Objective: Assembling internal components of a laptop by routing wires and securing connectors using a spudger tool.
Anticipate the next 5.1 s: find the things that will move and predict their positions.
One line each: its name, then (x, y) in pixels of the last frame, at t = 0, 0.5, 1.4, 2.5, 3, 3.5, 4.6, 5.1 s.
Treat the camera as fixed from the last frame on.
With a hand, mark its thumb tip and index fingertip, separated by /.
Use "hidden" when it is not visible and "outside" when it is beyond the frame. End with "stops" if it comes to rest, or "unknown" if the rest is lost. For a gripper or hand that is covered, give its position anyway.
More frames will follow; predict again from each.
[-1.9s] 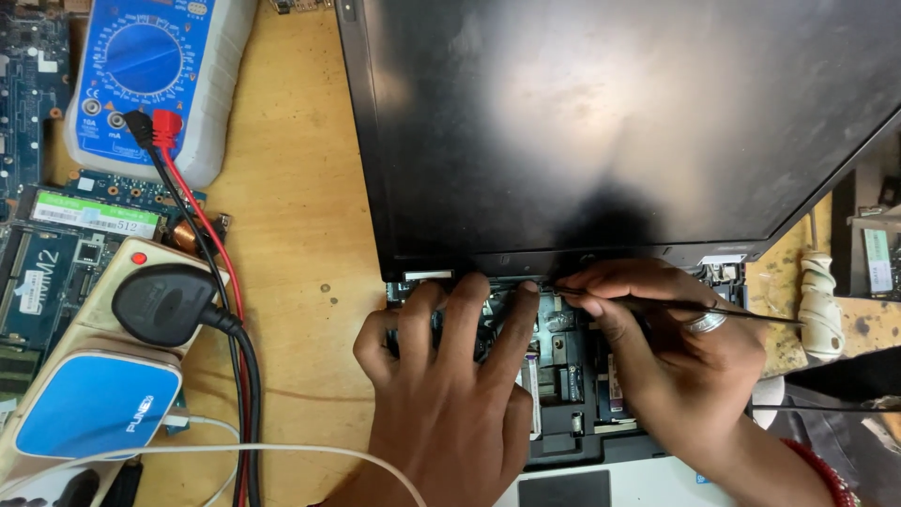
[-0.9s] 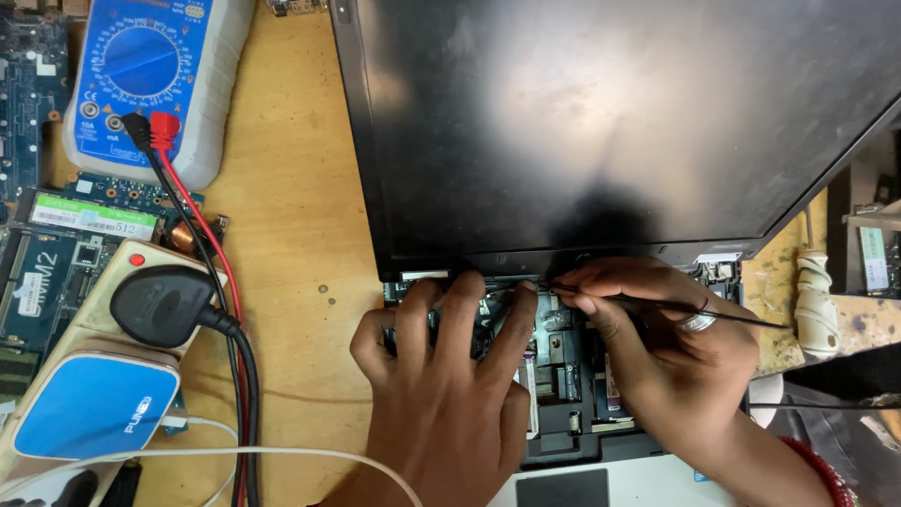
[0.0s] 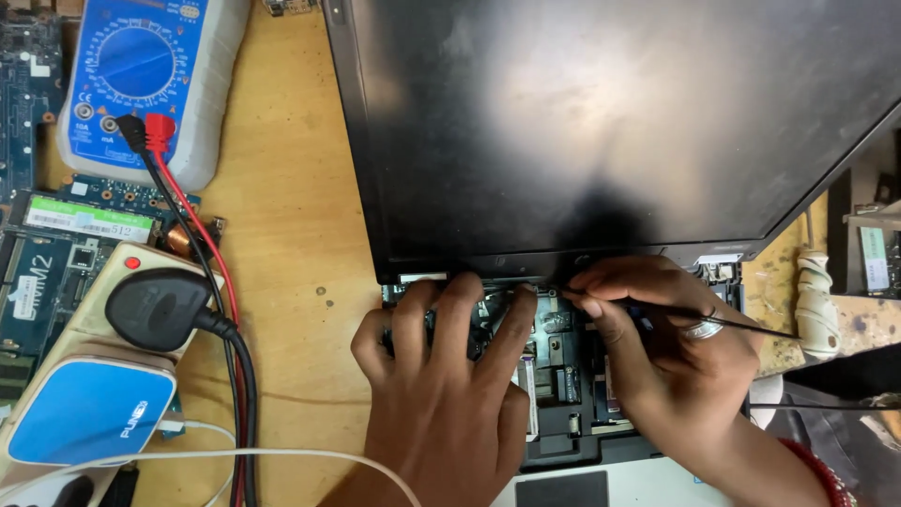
black metal tweezers: (676, 311) (662, 317) (657, 305) (658, 305) (661, 298) (659, 300) (650, 302) (650, 299)
thin black laptop wire: (546, 289) (542, 289) (522, 290) (523, 273) stops
left hand: (513, 384)/(528, 298) (518, 387)/(527, 298) (488, 315)/(479, 315) (467, 323)/(499, 275) (484, 319)/(516, 277) stops
right hand: (588, 296)/(593, 294) (582, 297)/(582, 297) (582, 289)/(578, 291) (578, 284)/(575, 278) (579, 287)/(578, 277) (577, 285)/(572, 282) (561, 282)/(564, 283) (564, 277)/(565, 284)

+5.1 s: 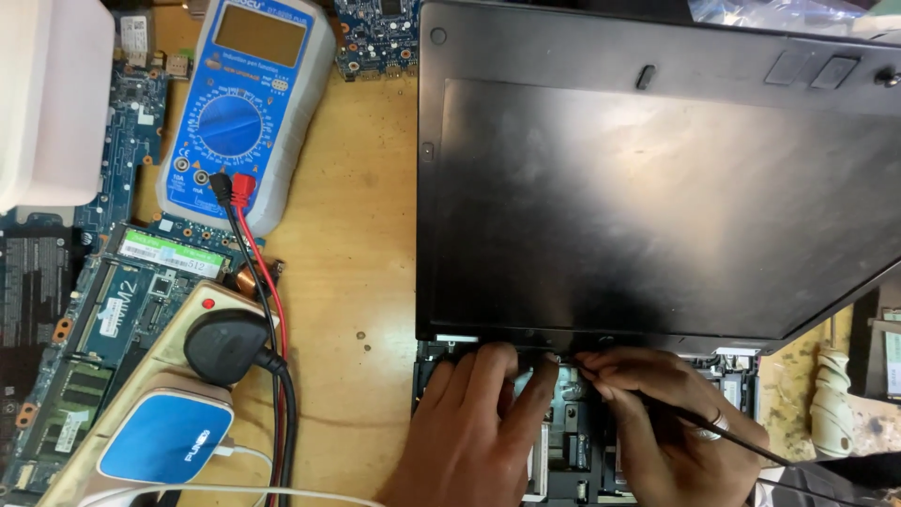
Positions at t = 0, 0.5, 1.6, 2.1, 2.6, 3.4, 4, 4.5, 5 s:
black metal tweezers: (681, 413) (687, 422) (688, 412) (706, 425) (703, 422) (699, 422) (701, 416) (694, 415) (693, 409)
left hand: (522, 396)/(552, 359) (537, 373)/(532, 353) (524, 384)/(524, 372) (515, 391)/(550, 363) (523, 390)/(542, 373) (538, 386)/(560, 374) (532, 387)/(559, 367) (527, 388)/(558, 367) (521, 391)/(558, 366)
right hand: (601, 374)/(601, 381) (593, 366)/(585, 391) (604, 378)/(602, 381) (622, 393)/(701, 419) (618, 393)/(700, 405) (610, 388)/(613, 382) (610, 390)/(612, 376) (609, 381)/(611, 375) (613, 381)/(607, 374)

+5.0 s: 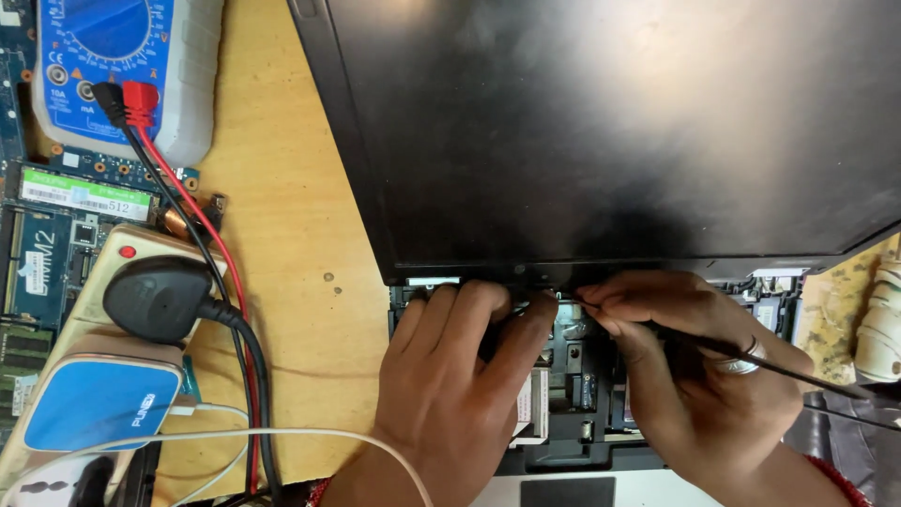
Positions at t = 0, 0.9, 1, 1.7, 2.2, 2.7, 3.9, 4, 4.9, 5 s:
black metal tweezers: (718, 346) (737, 343) (735, 347) (652, 391) (648, 358) (640, 361) (637, 367) (639, 368) (723, 346) (726, 328)
thin black laptop wire: (566, 297) (572, 297) (571, 297) (566, 298) (539, 298) (536, 302) (547, 305) (549, 306) (561, 305) (559, 301)
left hand: (507, 331)/(551, 300) (507, 331)/(550, 300) (507, 331)/(550, 299) (497, 334)/(543, 304) (486, 333)/(512, 310) (488, 333)/(515, 311) (513, 311)/(521, 339) (528, 309)/(526, 340) (511, 312)/(535, 308) (525, 309)/(535, 304)
right hand: (617, 316)/(610, 308) (626, 315)/(628, 306) (624, 312)/(622, 306) (654, 325)/(606, 323) (594, 315)/(576, 288) (578, 321)/(564, 303) (610, 339)/(560, 308) (602, 343)/(561, 307) (610, 316)/(629, 309) (610, 314)/(628, 309)

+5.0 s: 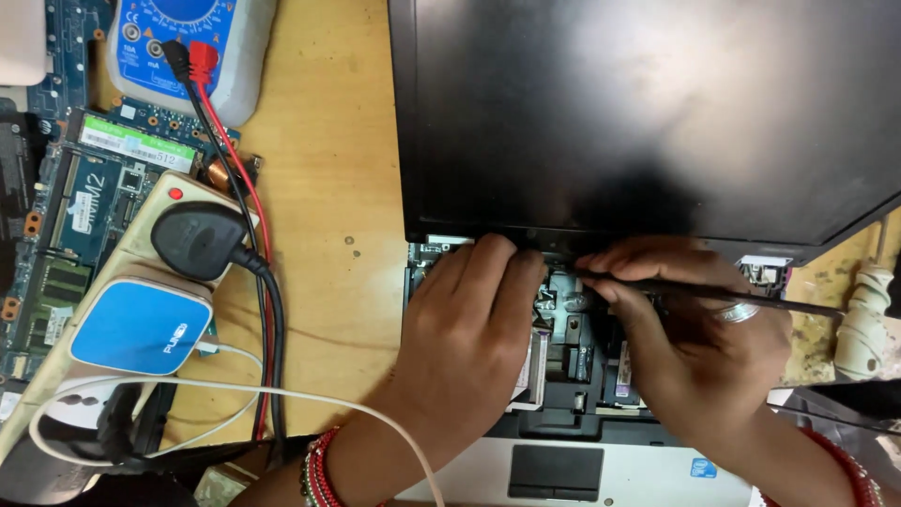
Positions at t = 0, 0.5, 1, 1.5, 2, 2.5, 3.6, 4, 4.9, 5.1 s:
black metal tweezers: (707, 292) (696, 307) (691, 325) (703, 319) (699, 313) (696, 316) (697, 326) (689, 326) stops
right hand: (604, 279)/(620, 274) (597, 289)/(613, 282) (601, 295)/(603, 293) (601, 288)/(614, 287) (599, 289)/(605, 286) (597, 292)/(602, 289) (598, 296)/(606, 289) (592, 297)/(602, 290) stops

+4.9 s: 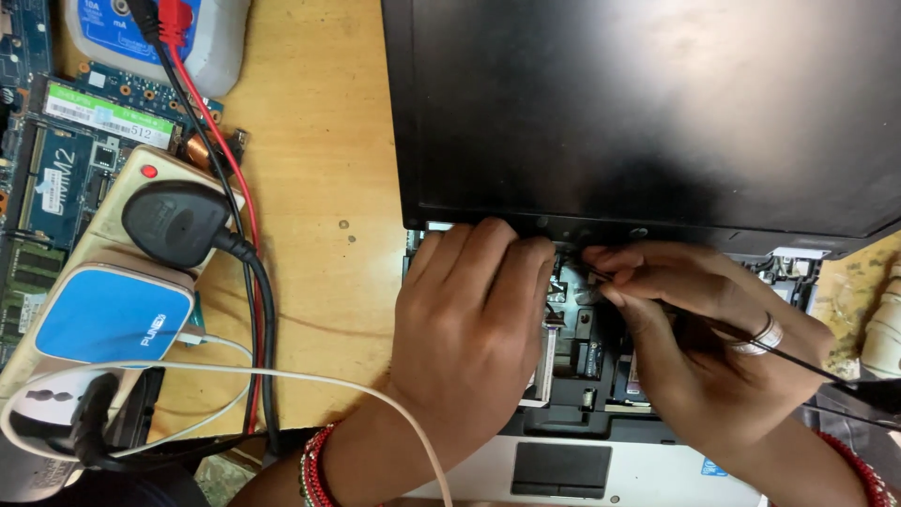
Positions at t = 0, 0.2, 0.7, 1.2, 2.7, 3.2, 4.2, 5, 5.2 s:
black metal tweezers: (715, 325) (715, 325) (721, 318) (721, 324) (714, 320) (723, 324) (708, 355) (701, 347) (702, 346)
thin black laptop wire: (567, 256) (567, 256) (569, 253) (573, 257) (569, 260) (553, 266) (552, 274) (547, 264) (548, 263)
left hand: (547, 251)/(544, 267) (546, 252)/(544, 265) (541, 262)/(538, 286) (560, 248)/(542, 269) (545, 260)/(540, 271) (507, 324)/(501, 303) (513, 268)/(507, 286) (497, 267)/(503, 279) (513, 265)/(511, 263)
right hand: (613, 290)/(613, 284) (613, 291)/(615, 283) (611, 288)/(620, 282) (611, 291)/(620, 282) (618, 288)/(615, 289) (622, 288)/(623, 294) (606, 323)/(606, 319) (606, 312)/(601, 306) (606, 312)/(601, 306)

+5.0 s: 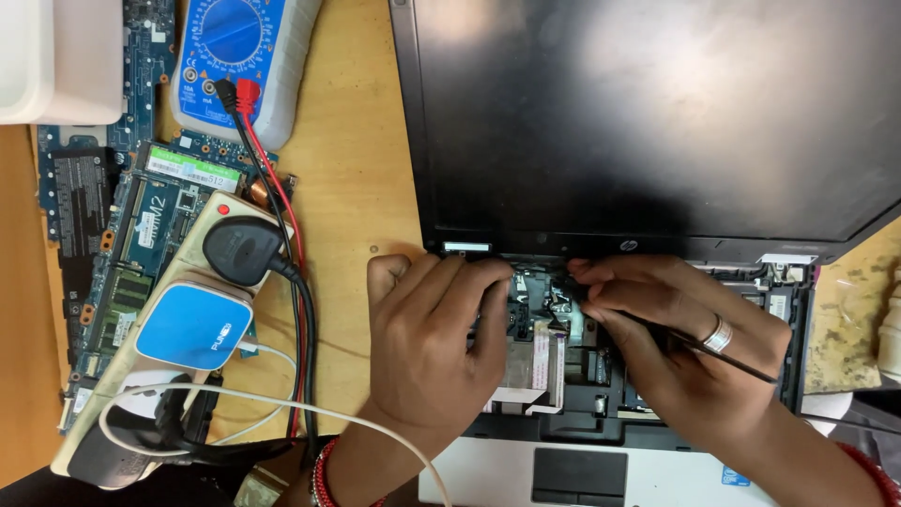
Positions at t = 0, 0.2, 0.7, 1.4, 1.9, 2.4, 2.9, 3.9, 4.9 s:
black metal tweezers: (676, 335) (676, 334) (682, 321) (668, 313) (668, 314) (666, 310) stops
left hand: (499, 275)/(505, 286) (513, 273)/(512, 272) (513, 267)/(510, 282) (517, 266)/(510, 282) (519, 262)/(504, 287) (507, 267)/(513, 271) (498, 267)/(511, 271) (491, 271)/(508, 269) (490, 275)/(510, 265)
right hand: (592, 309)/(589, 305) (592, 309)/(589, 305) (594, 297)/(588, 300) (581, 289)/(578, 290) (580, 295)/(581, 290) (581, 284)/(577, 292) (581, 287)/(580, 287) stops

